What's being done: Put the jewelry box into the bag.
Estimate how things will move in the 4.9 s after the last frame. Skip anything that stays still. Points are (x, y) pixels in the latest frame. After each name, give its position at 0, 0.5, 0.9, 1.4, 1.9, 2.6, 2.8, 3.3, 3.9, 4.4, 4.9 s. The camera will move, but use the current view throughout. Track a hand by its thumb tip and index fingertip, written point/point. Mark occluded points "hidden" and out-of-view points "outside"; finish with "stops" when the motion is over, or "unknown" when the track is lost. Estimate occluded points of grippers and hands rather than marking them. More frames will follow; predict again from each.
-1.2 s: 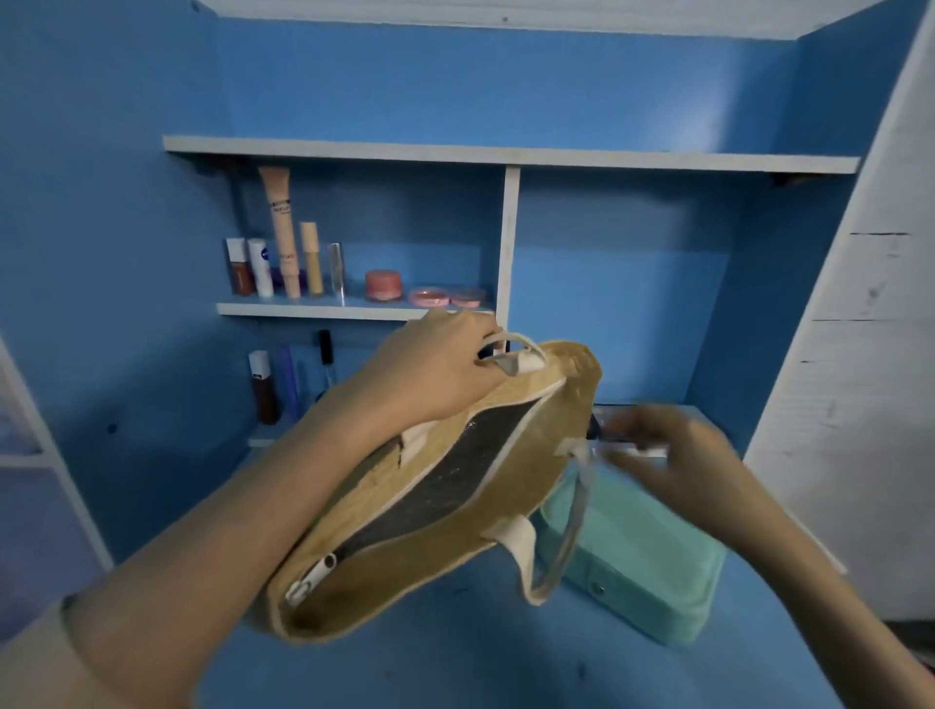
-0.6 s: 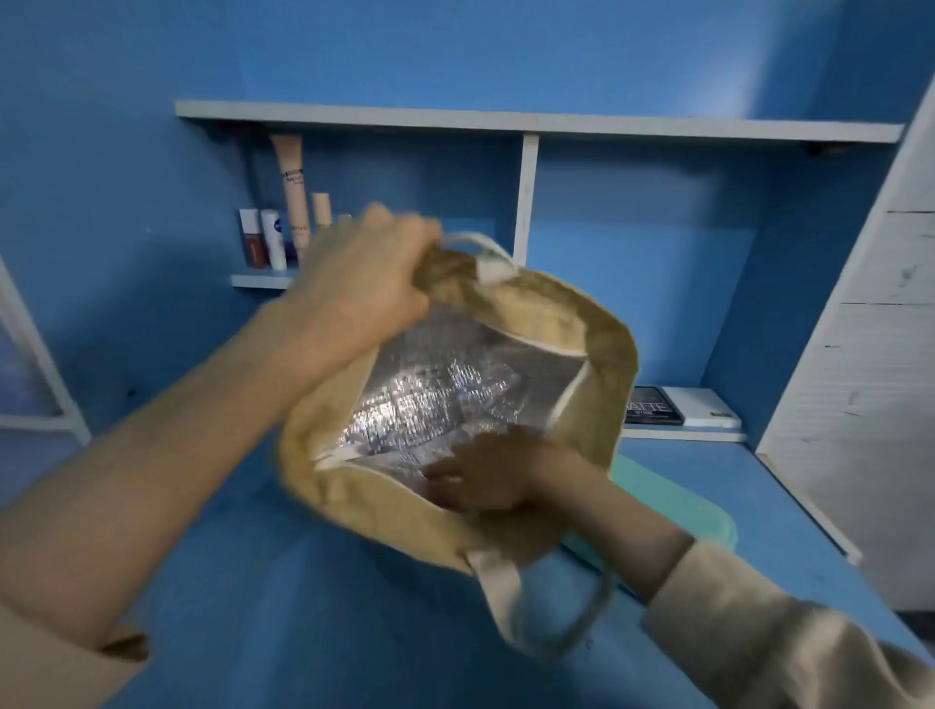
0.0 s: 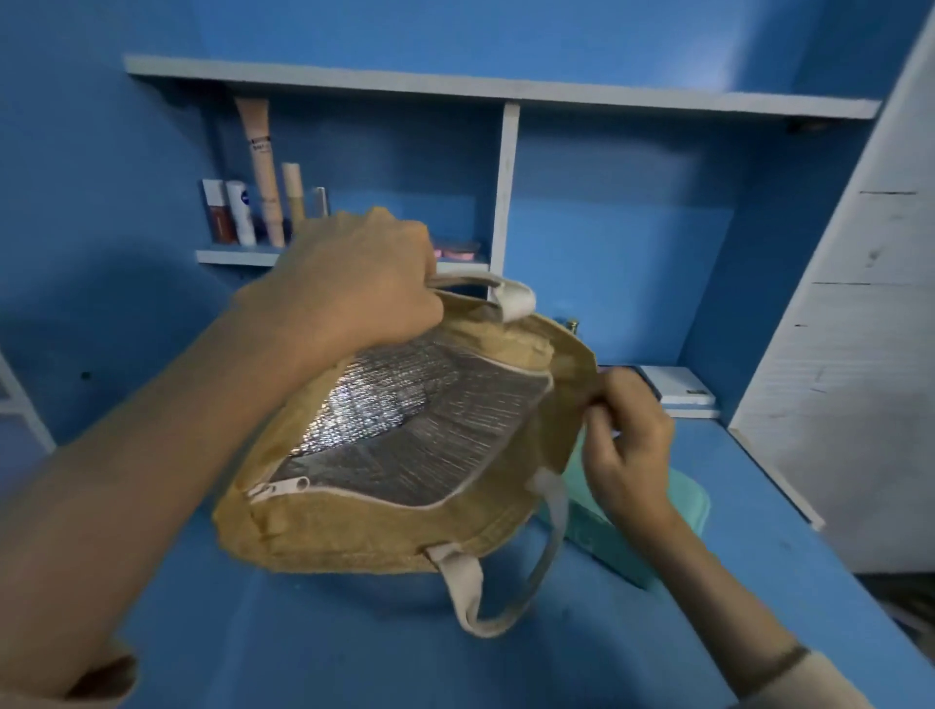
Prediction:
tan insulated tote bag: (416, 441) (419, 439) (413, 422) (471, 442) (523, 402) (513, 411) (511, 404) (523, 393) (516, 393) (487, 391) (493, 395)
teal jewelry box: (625, 515) (628, 515) (681, 436) (454, 431) (481, 434) hidden hidden hidden hidden hidden hidden
left hand: (423, 282)/(428, 272) (484, 326)/(437, 312) (461, 314)/(445, 310) (526, 286)/(512, 303) (528, 252)/(513, 261) (430, 308)/(441, 272) (359, 350)/(393, 352) (373, 311)/(399, 314) (407, 320)/(407, 305) (347, 304)/(342, 309) (423, 313)/(466, 268)
right hand: (594, 401)/(579, 405) (604, 479)/(621, 485) (685, 386)/(664, 412) (437, 375)/(462, 385) (472, 403)/(490, 390) (414, 359)/(420, 369) (421, 335)/(426, 351) (457, 320)/(462, 326) (411, 302)/(412, 308) (586, 295)/(614, 303) (530, 403)/(533, 332)

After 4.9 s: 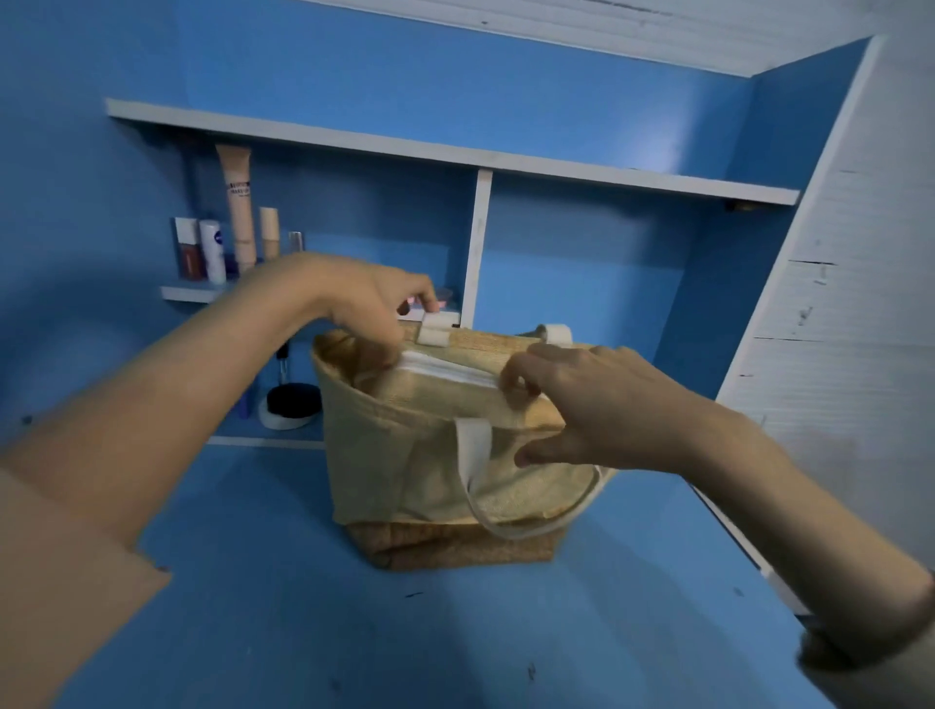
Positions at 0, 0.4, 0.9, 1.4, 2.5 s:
tan insulated tote bag: (460, 446) (469, 441) (647, 503) (717, 534) (713, 524)
left hand: (394, 362)/(437, 319) (442, 288)/(412, 311) (602, 352)/(599, 373) (734, 380)/(740, 397) (669, 498)/(625, 462)
right hand: (496, 456)/(501, 386) (573, 359)/(588, 362) (746, 356)/(708, 369) (762, 394)/(719, 401) (676, 358)/(671, 366)

